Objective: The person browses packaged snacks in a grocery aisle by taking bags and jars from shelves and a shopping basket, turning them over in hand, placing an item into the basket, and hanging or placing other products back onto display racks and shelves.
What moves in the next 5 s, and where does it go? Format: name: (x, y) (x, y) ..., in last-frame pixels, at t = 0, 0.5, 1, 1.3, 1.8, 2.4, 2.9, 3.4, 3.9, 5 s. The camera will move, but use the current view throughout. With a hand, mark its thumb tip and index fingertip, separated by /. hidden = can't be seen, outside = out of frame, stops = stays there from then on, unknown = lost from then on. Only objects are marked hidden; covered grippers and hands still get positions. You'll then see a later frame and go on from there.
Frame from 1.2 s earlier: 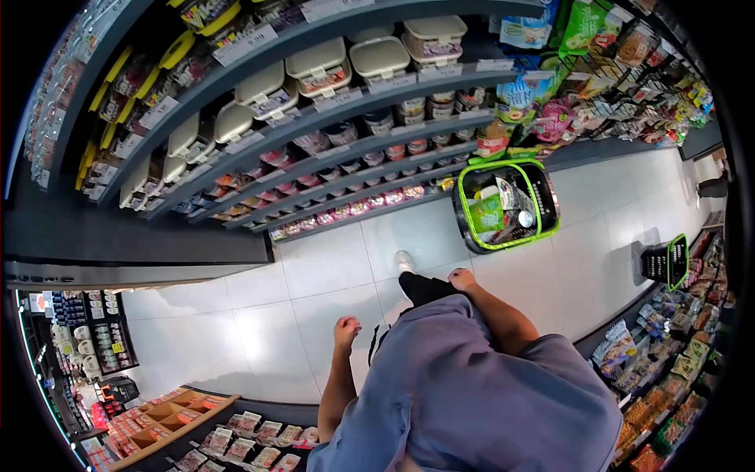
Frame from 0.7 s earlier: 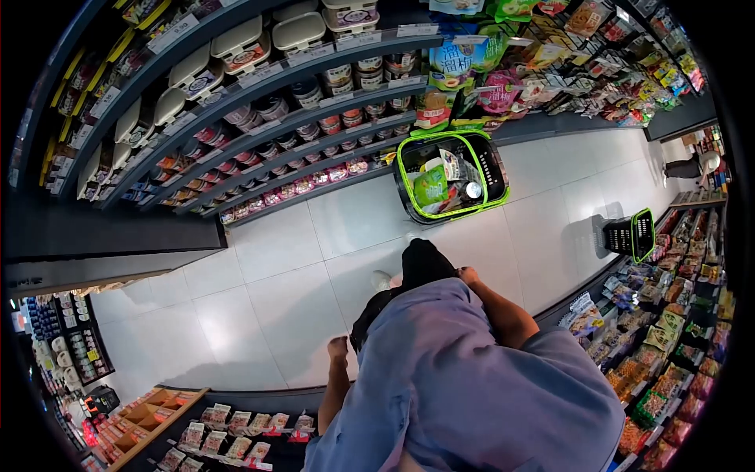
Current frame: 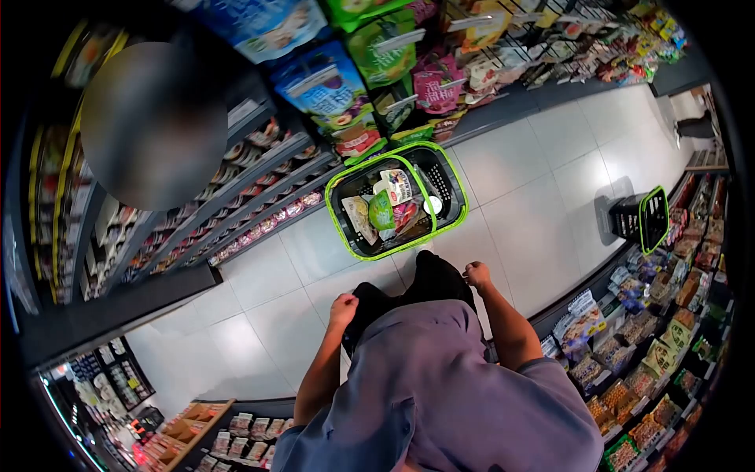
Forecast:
white Milk Plum snack bag: (399, 188) (399, 188) (399, 189) (402, 188) (401, 205) (408, 217) (477, 204) (586, 201) (619, 172) (605, 56)
left hand: (355, 298)/(352, 298) (399, 225)/(395, 226) (392, 199)/(385, 201) (398, 199)/(397, 201) (387, 218)/(390, 219) (358, 181)/(378, 182) (467, 243)/(463, 224) (584, 244)/(576, 220) (618, 226)/(609, 188) (618, 88)/(604, 70)
right hand: (467, 268)/(463, 270) (453, 284)/(450, 284) (454, 298)/(452, 299) (452, 293)/(450, 294) (436, 254)/(442, 244) (429, 251)/(425, 234) (500, 257)/(492, 230) (596, 246)/(585, 228) (624, 224)/(619, 199) (624, 91)/(617, 83)

